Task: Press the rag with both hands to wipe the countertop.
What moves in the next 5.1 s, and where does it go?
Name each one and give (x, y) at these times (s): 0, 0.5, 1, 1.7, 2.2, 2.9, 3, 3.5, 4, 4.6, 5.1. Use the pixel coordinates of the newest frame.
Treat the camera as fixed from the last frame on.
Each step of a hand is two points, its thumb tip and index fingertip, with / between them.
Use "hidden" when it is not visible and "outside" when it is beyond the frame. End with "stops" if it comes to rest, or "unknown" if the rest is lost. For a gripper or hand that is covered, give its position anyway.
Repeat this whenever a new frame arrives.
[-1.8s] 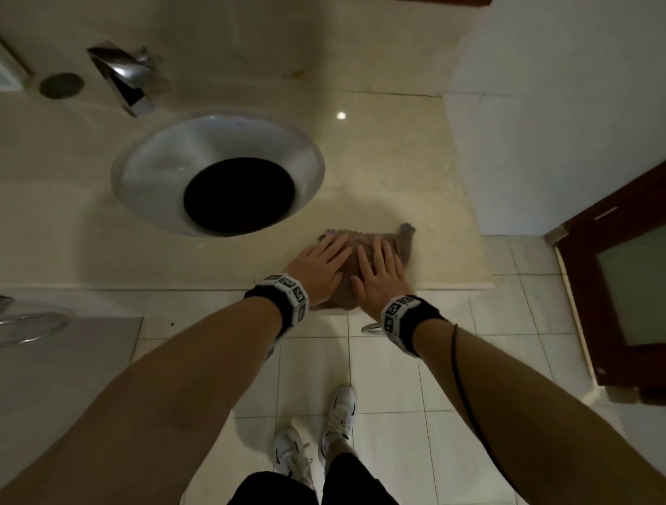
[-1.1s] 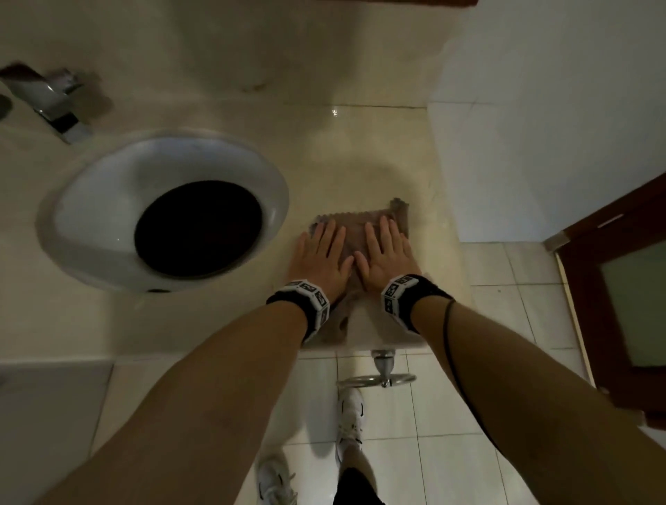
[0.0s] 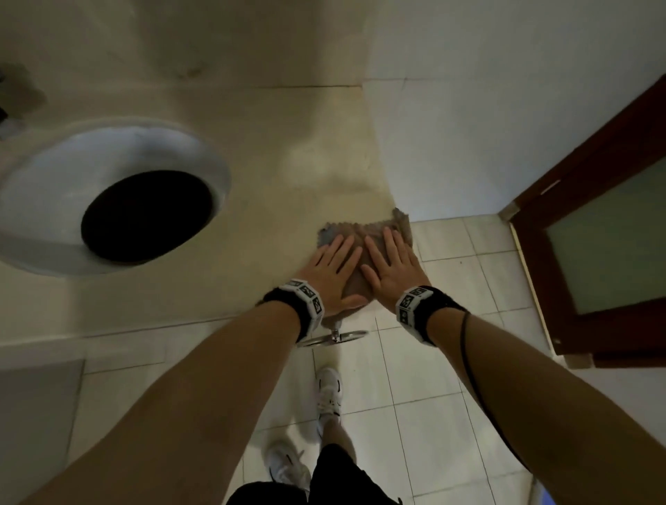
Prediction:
brown rag: (360, 260) (366, 241) (355, 162) (342, 116) (311, 152) (265, 208) (266, 197) (273, 129) (326, 115) (292, 116) (217, 112)
left hand: (364, 294)/(357, 247) (366, 243)/(359, 213) (356, 164)/(345, 146) (343, 114)/(333, 103) (311, 153)/(300, 137) (265, 216)/(253, 192) (265, 203)/(251, 178) (275, 135)/(261, 115) (325, 115)/(314, 109) (290, 115)/(281, 103) (215, 119)/(204, 98)
right hand: (364, 266)/(370, 236) (371, 236)/(378, 212) (360, 155)/(362, 143) (346, 107)/(351, 96) (314, 147)/(322, 137) (268, 204)/(270, 184) (267, 192)/(270, 171) (278, 125)/(279, 117) (328, 112)/(332, 107) (293, 117)/(300, 109) (216, 112)/(229, 107)

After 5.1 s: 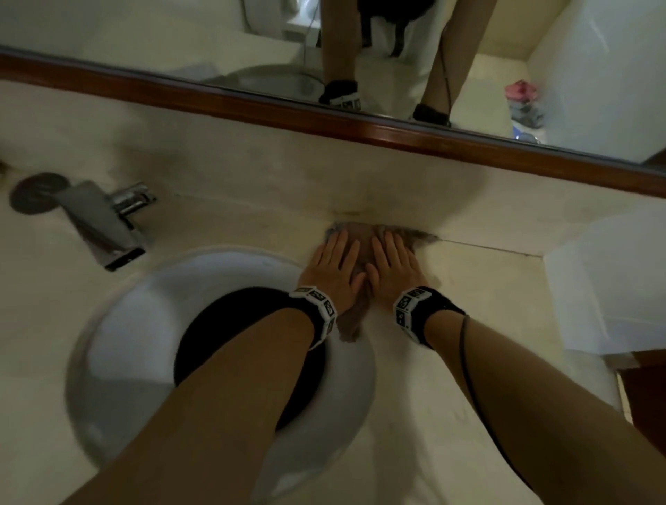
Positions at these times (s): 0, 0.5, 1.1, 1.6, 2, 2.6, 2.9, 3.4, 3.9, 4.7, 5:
brown rag: (364, 260) (298, 243) (371, 261) (444, 285) (427, 274) (343, 255) (282, 249) (192, 247) (107, 281) (90, 235) (83, 234)
left hand: (362, 273)/(354, 239) (295, 258)/(286, 238) (368, 270)/(363, 238) (442, 297)/(432, 267) (417, 287)/(415, 259) (334, 264)/(332, 239) (270, 262)/(268, 232) (187, 287)/(172, 244) (99, 301)/(79, 271) (92, 236)/(77, 208) (80, 253)/(91, 212)
right hand: (366, 265)/(376, 249) (301, 256)/(309, 242) (376, 268)/(382, 239) (453, 295)/(451, 268) (429, 290)/(430, 271) (352, 263)/(358, 245) (286, 261)/(296, 227) (205, 265)/(200, 227) (164, 319)/(130, 268) (170, 285)/(182, 254) (172, 284)/(186, 252)

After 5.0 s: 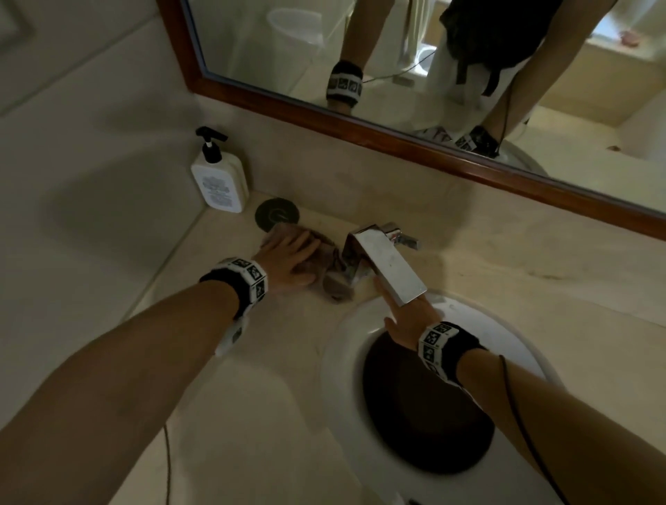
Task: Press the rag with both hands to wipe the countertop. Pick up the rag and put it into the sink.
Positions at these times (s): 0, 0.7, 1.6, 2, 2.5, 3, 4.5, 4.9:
brown rag: (314, 258) (321, 251) (290, 377) (295, 336) (308, 303) (314, 362) (428, 394) (433, 388)
left hand: (318, 276)/(316, 239) (327, 274)/(327, 242) (298, 415)/(294, 375) (308, 373)/(299, 330) (320, 339)/(316, 297) (314, 406)/(310, 370) (429, 390)/(448, 363) (430, 388)/(460, 351)
right hand: (383, 315)/(388, 286) (390, 315)/(390, 277) (319, 428)/(324, 406) (324, 378)/(319, 339) (326, 343)/(316, 315) (323, 400)/(324, 399) (447, 403)/(450, 378) (446, 404)/(446, 386)

